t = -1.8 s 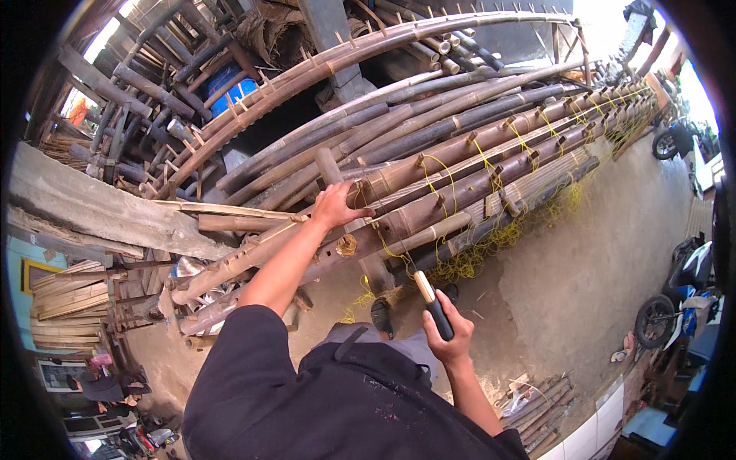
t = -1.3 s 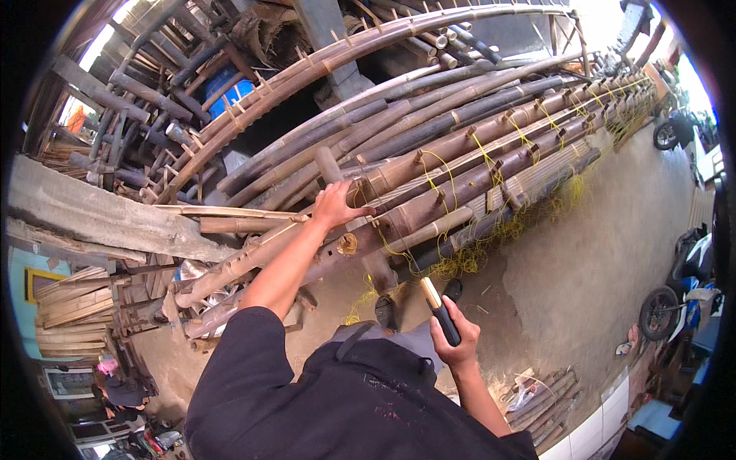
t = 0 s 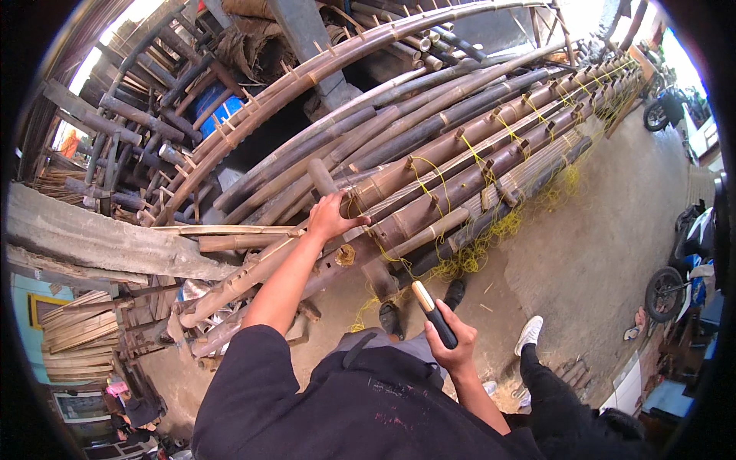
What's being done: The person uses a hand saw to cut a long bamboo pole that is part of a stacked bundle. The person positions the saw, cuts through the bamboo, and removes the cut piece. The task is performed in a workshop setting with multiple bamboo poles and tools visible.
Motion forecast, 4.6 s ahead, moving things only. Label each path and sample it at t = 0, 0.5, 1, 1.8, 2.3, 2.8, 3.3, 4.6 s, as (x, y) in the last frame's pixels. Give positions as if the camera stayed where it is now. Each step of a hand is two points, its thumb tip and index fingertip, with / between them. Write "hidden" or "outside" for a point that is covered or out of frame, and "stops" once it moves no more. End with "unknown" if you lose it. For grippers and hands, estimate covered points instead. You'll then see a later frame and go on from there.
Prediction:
hand saw with black and cream handle: (415, 284) (420, 288) (419, 280) (416, 261) (419, 276) (404, 264) (412, 244) (474, 236)
long light-brown bamboo pole with pegs: (414, 168) (414, 168) (414, 168) (414, 168) (414, 168) (414, 168) (414, 168) (453, 151)
left hand: (370, 224)/(341, 190) (369, 223)/(342, 190) (369, 223)/(341, 190) (370, 225)/(342, 191) (370, 225)/(341, 190) (366, 224)/(341, 192) (362, 222)/(339, 192) (340, 229)/(312, 214)
right hand: (428, 324)/(439, 300) (431, 328)/(442, 303) (431, 323)/(441, 297) (429, 303)/(443, 278) (434, 318)/(446, 293) (420, 308)/(430, 283) (433, 292)/(442, 268) (484, 225)/(479, 227)

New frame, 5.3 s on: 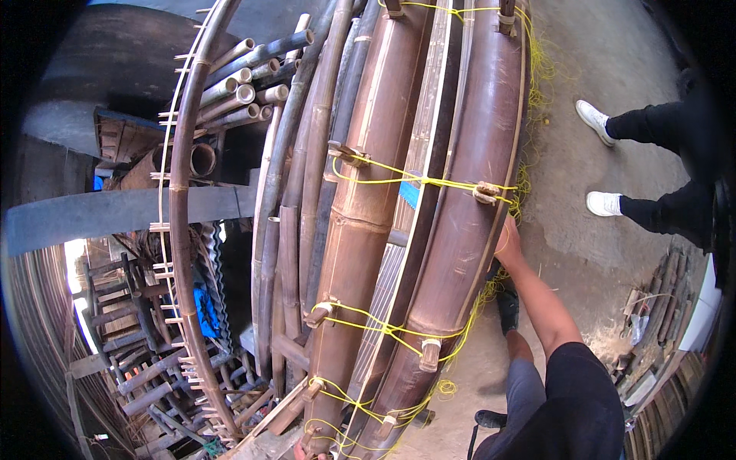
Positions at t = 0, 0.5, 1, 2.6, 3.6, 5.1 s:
broad-bladed knife: hidden hidden (523, 374) (344, 447) (335, 438) (330, 450)
long light-brown bamboo pole with pegs: (359, 230) (366, 222) (356, 320) (357, 344) (363, 339) (355, 357)
left hand: (324, 440)/(301, 426) (325, 445)/(300, 429) (330, 434)/(305, 421) (343, 425)/(317, 409) (345, 425)/(321, 409) (330, 429)/(321, 423)
right hand: (484, 228)/(492, 212) (483, 213)/(486, 192) (533, 395)/(499, 354) (350, 455)/(356, 446) (348, 449)/(350, 440) outside/(346, 454)

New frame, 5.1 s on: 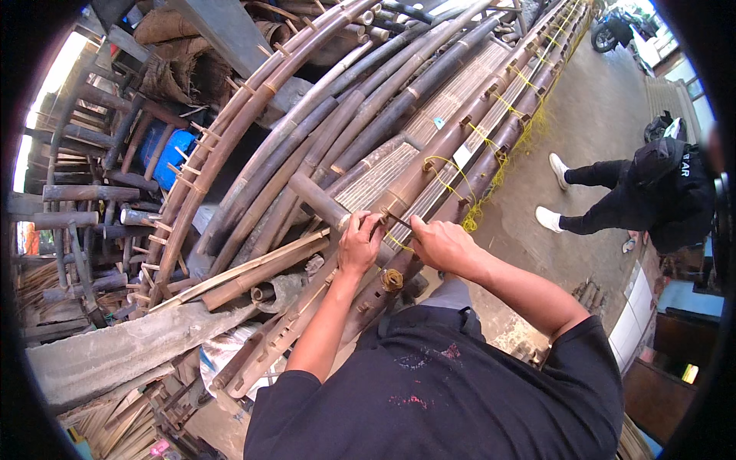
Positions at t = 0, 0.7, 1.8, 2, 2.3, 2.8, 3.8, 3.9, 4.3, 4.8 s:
broad-bladed knife: (405, 224) (405, 222) (416, 221) (411, 220) (412, 218) (420, 209) (436, 214) (423, 218) (408, 223) hidden
left hand: (383, 227)/(379, 215) (382, 224)/(378, 215) (386, 225)/(379, 214) (385, 225)/(378, 214) (385, 226)/(379, 215) (386, 227)/(382, 209) (385, 224)/(379, 210) (383, 223)/(373, 210) (385, 223)/(372, 212) (379, 225)/(365, 206)
right hand: (419, 241)/(421, 230) (409, 240)/(410, 234) (423, 237)/(425, 222) (421, 238)/(424, 222) (421, 233)/(425, 219) (429, 226)/(427, 212) (434, 231)/(434, 220) (430, 237)/(433, 223) (416, 241)/(424, 230) (413, 241)/(412, 231)

